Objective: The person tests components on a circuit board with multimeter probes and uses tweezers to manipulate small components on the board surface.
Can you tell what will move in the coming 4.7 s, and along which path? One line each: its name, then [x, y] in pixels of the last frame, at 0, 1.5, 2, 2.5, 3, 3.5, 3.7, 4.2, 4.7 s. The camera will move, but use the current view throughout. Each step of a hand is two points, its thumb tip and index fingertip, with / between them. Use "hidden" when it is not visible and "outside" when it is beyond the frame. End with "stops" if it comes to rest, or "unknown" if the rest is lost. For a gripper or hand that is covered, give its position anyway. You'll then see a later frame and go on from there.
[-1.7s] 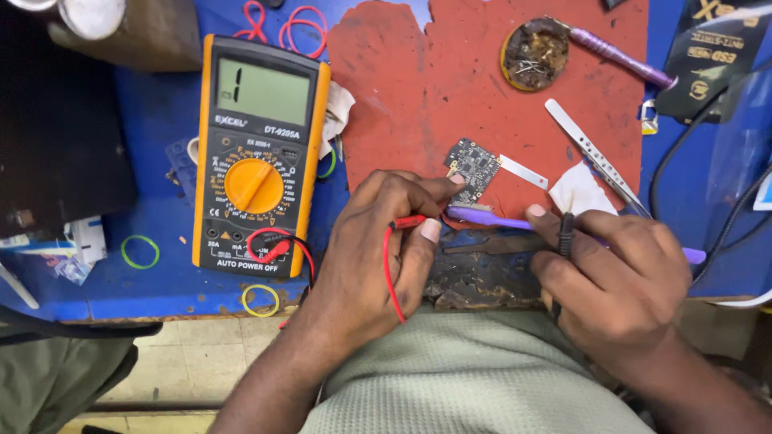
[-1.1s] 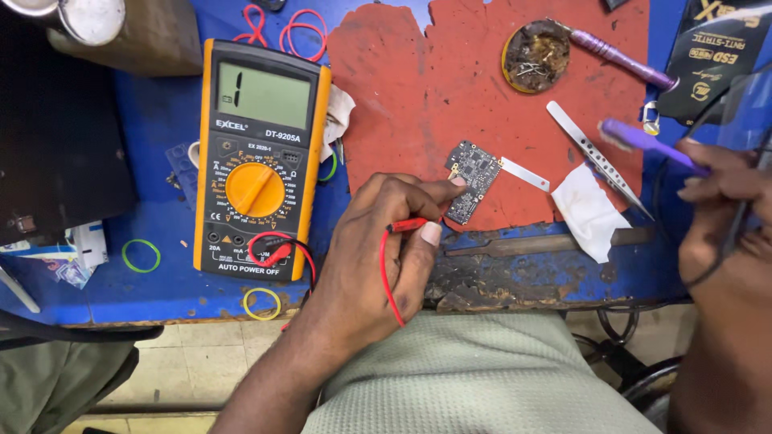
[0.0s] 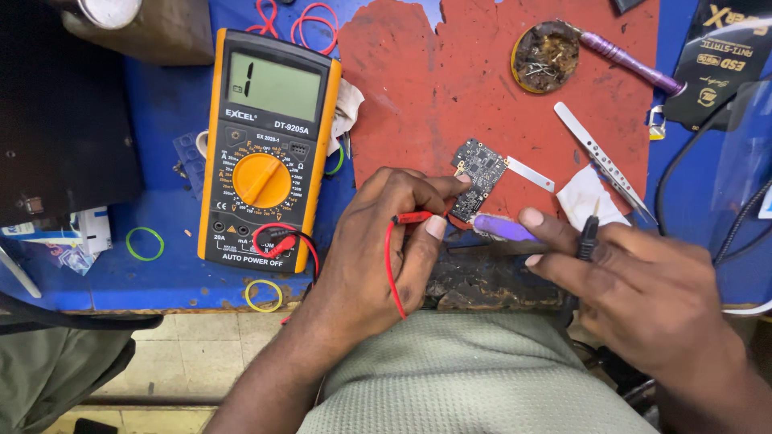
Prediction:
purple toothbrush: [555, 241] [666, 165] [643, 156] stops
red multimeter probe: [415, 217] [414, 221] [410, 216] [420, 216] [422, 215] [422, 216] [422, 216] [427, 214] [430, 223]
black multimeter probe: [583, 256] [718, 191] [619, 248] [540, 249] stops
left hand: [435, 218]/[435, 207] [434, 219]/[434, 209] [446, 216]/[438, 197] [448, 219]/[443, 189] [446, 221]/[446, 188] [448, 220]/[447, 190] [448, 220]/[448, 189] [453, 219]/[454, 186] [455, 229]/[457, 202]
right hand: [577, 267]/[547, 250] [654, 213]/[660, 199] [605, 253]/[589, 222] [510, 233]/[525, 219] [505, 235]/[522, 223] [504, 235]/[520, 223] [505, 236]/[522, 224] [506, 234]/[521, 218] [506, 232]/[523, 216]

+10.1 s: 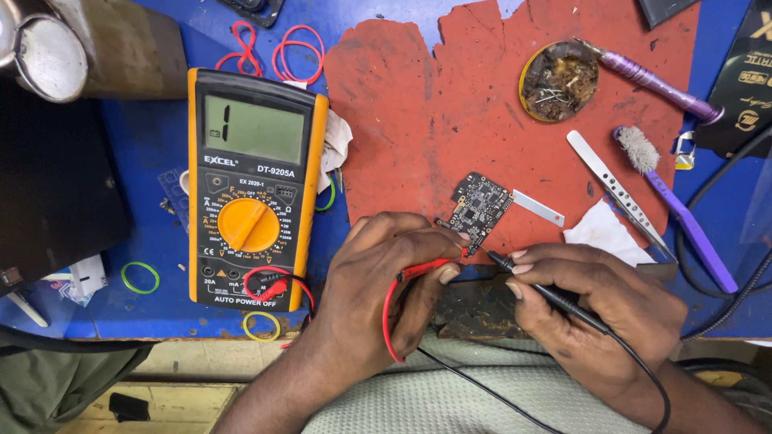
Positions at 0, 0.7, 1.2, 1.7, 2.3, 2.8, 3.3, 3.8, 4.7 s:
left hand: [455, 271]/[452, 248] [453, 270]/[451, 248] [454, 270]/[451, 247] [454, 269]/[451, 247] [453, 271]/[452, 246] [454, 269]/[451, 246] [444, 260]/[445, 243] [434, 247]/[440, 215] [444, 254]/[453, 215]

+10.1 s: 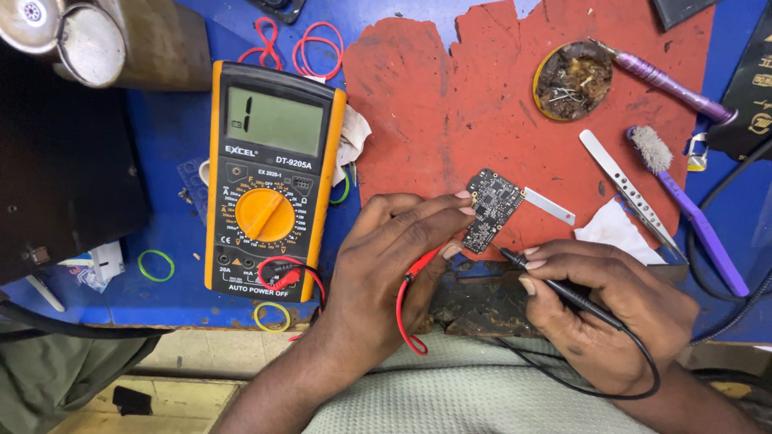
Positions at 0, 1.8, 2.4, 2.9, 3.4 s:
red multimeter probe: [423, 260] [423, 258] [427, 260] [425, 403] outside
black multimeter probe: [561, 289] [557, 286] [573, 289] [545, 347] outside
left hand: [455, 249]/[467, 213] [454, 247]/[466, 210] [450, 251]/[466, 216] [466, 368]/[472, 352] outside
right hand: [524, 269]/[543, 261] [522, 268]/[540, 258] [540, 279]/[575, 268] [518, 316]/[525, 322] outside

